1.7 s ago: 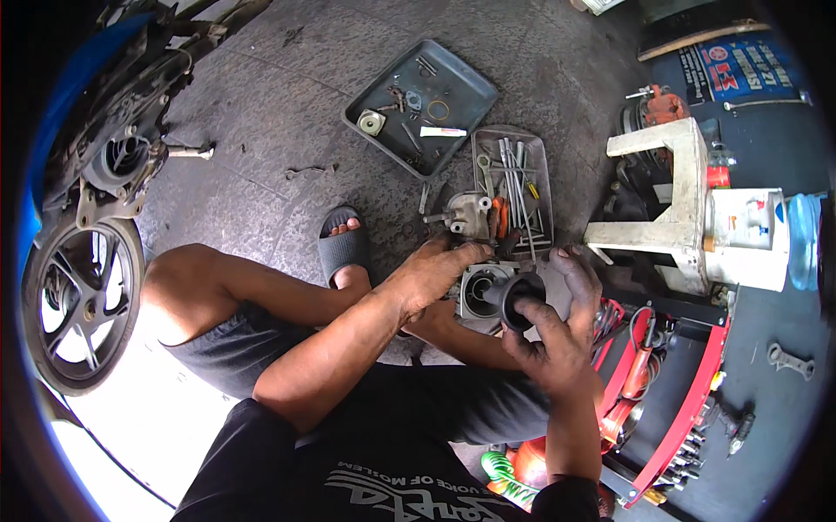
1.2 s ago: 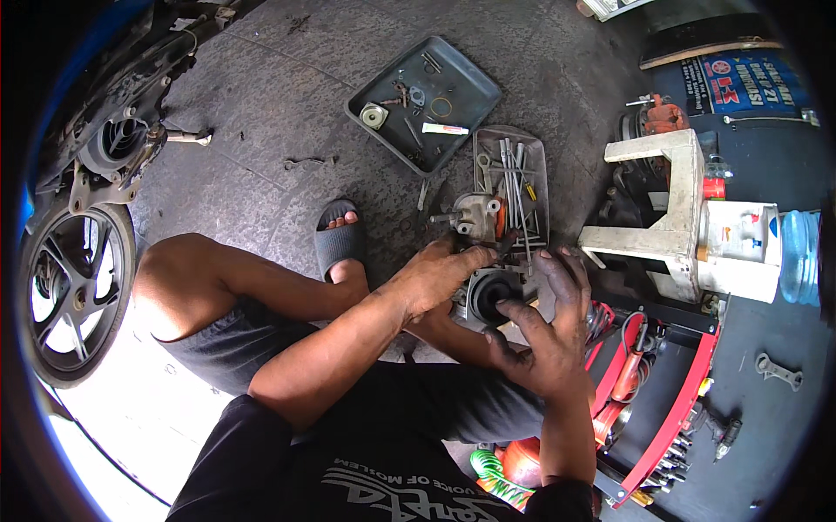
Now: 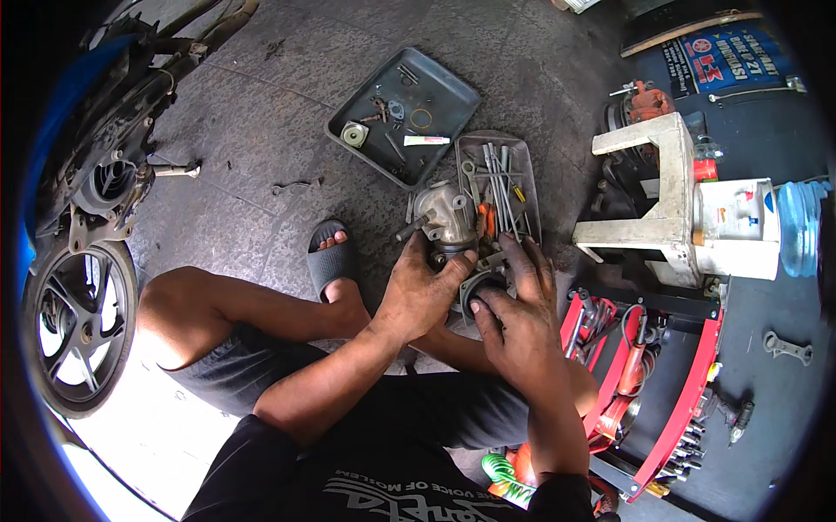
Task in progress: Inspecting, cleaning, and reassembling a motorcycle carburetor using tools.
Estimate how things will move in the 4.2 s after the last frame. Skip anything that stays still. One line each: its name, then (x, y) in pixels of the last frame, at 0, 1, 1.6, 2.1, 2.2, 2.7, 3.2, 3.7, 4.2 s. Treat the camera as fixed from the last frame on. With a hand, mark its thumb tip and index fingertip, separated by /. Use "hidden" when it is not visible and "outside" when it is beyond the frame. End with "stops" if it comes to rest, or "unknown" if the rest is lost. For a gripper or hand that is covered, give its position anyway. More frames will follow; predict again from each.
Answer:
left hand: (464, 255)/(437, 232) (465, 248)/(437, 224) (470, 250)/(442, 219) (469, 249)/(440, 218) (469, 250)/(440, 218) (467, 249)/(436, 218) (466, 244)/(439, 217) stops
right hand: (480, 306)/(485, 289) (466, 317)/(480, 283) (468, 320)/(487, 288) (464, 318)/(485, 288) (469, 313)/(487, 288) (468, 308)/(488, 277) (477, 318)/(488, 277) (472, 309)/(483, 278) (478, 290)/(482, 279)

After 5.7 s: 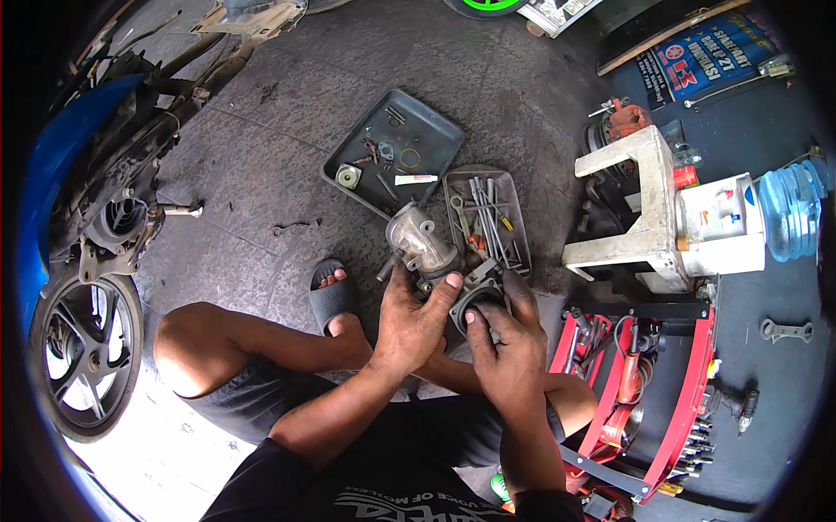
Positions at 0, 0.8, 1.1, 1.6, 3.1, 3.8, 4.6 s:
black rubber diaphragm with slide: (481, 311) (458, 306) (440, 306) (377, 312) (381, 292) (373, 290) (400, 306)
domed metal carburetor cover: (347, 176) (347, 176) (347, 176) (347, 176) (347, 176) (460, 212) (471, 302)
long coil spring: (385, 185) (385, 185) (385, 185) (388, 184) (373, 271) (373, 274) (410, 304)
left hand: (457, 274)/(431, 248) (435, 267)/(436, 267) (408, 274)/(434, 279) (334, 286)/(373, 279) (351, 271)/(350, 276) (334, 269)/(348, 263) (372, 283)/(357, 266)
right hand: (473, 316)/(481, 300) (477, 296)/(486, 256) (456, 316)/(458, 271) (398, 198)/(407, 192) (373, 177)/(379, 171) (491, 234)/(474, 205) (507, 330)/(499, 299)

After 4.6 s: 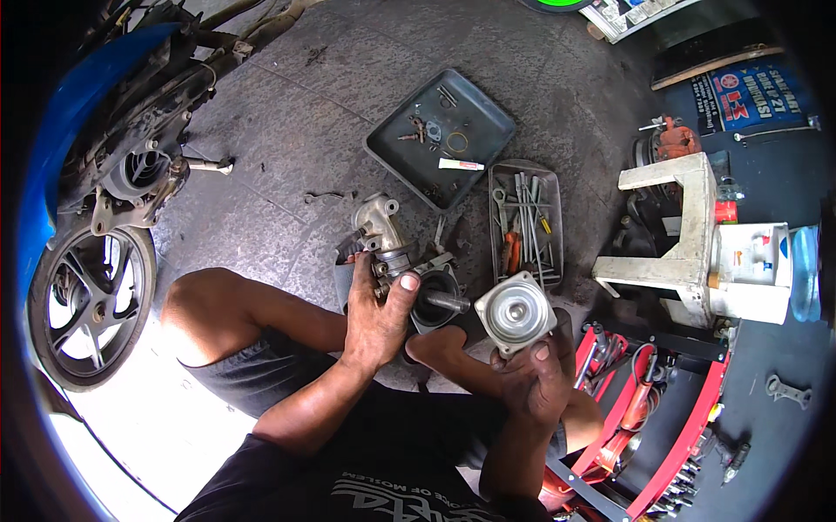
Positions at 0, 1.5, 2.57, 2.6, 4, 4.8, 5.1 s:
black rubber diaphragm with slide: (434, 300) (414, 282) hidden hidden hidden hidden hidden
domed metal carburetor cover: (516, 313) hidden (494, 313) (494, 313) (483, 326) (470, 328) (469, 336)
long coil spring: (447, 301) hidden (451, 308) (451, 309) (441, 325) hidden hidden
left hand: (411, 273)/(393, 249) (382, 251)/(380, 246) (452, 290)/(400, 262) (451, 290)/(400, 262) (465, 304)/(424, 278) (445, 277)/(440, 285) (452, 282)/(445, 297)
right hand: (544, 347)/(540, 311) (519, 304)/(518, 308) (527, 307)/(495, 287) (527, 308)/(496, 287) (497, 358)/(509, 287) (487, 354)/(489, 291) (491, 359)/(484, 300)

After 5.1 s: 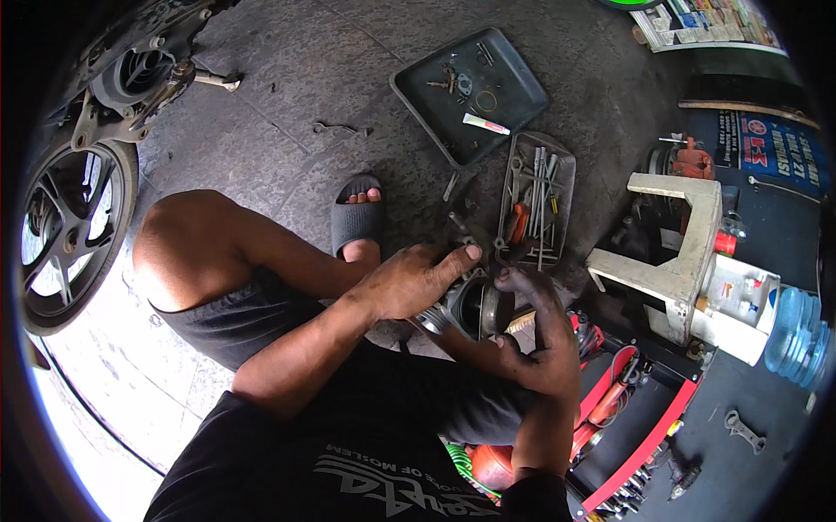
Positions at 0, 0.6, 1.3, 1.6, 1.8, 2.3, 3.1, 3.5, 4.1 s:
domed metal carburetor cover: (491, 308) (476, 325) (478, 319) (478, 316) (479, 313) (489, 297) (608, 301) (655, 493) (665, 496)
left hand: (474, 245)/(454, 258) (483, 267)/(465, 289) (483, 263)/(459, 280) (481, 260)/(457, 270) (479, 256)/(455, 267) (468, 249)/(468, 282) (529, 333)/(515, 321) (573, 440)/(538, 345) (573, 465)/(562, 384)
right hand: (502, 334)/(512, 272) (498, 348)/(484, 306) (474, 353)/(494, 298) (468, 352)/(493, 294) (468, 348)/(496, 288) (455, 366)/(497, 284) (614, 396)/(604, 272) (670, 510)/(658, 479) (677, 506)/(680, 454)

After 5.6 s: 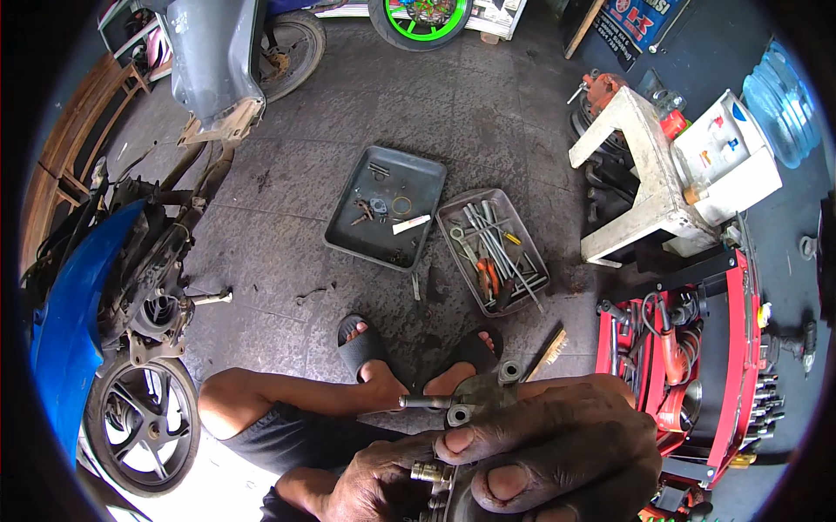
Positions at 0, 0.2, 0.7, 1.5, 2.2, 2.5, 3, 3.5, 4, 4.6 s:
domed metal carburetor cover: (494, 506) (487, 359) (474, 343) (477, 369) (516, 303) (518, 298) (507, 305) (432, 377) (409, 378) (403, 368)
left hand: (430, 506)/(471, 436) (424, 448)/(464, 397) (449, 387)/(462, 355) (414, 388)/(390, 339) outside unknown
right hand: outside/(533, 500) (566, 431)/(494, 321) (539, 334)/(465, 329) (491, 372)/(476, 299) (537, 290)/(487, 277) (538, 288)/(490, 271) (524, 298)/(490, 281) (432, 373)/(452, 327) (412, 229)/(415, 224) (389, 217)/(391, 217)

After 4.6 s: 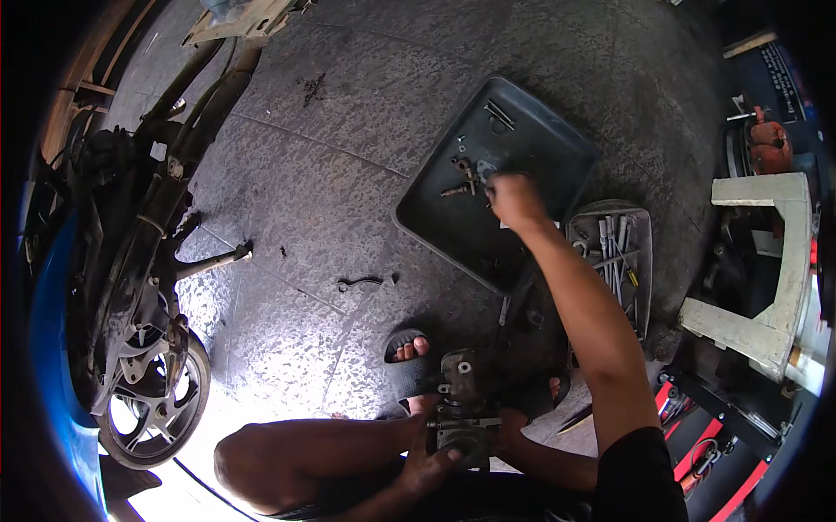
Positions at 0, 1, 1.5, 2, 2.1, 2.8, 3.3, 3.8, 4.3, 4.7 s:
domed metal carburetor cover: (461, 448) (435, 441) (487, 477) (495, 501) (490, 498) (487, 503) (488, 483) (491, 488) (491, 494) (489, 499)
bent wire bracket: hidden hidden outside (518, 517) (520, 513) (513, 501) (500, 465) (505, 471) (503, 479) (504, 484)
left hand: (455, 449)/(457, 409) (418, 446)/(449, 412) (474, 501)/(489, 414) outside/(478, 426) outside/(471, 426) (490, 515)/(444, 439) (486, 498)/(431, 407) (490, 506)/(445, 413) (497, 499)/(454, 440) (497, 500)/(451, 444)
right hand: (493, 187)/(495, 186) (340, 515)/(340, 472) outside (530, 520)/(539, 512) (533, 517)/(541, 507) (518, 506)/(531, 508) (585, 497)/(591, 476) (558, 521)/(556, 507) outside outside/(496, 518)

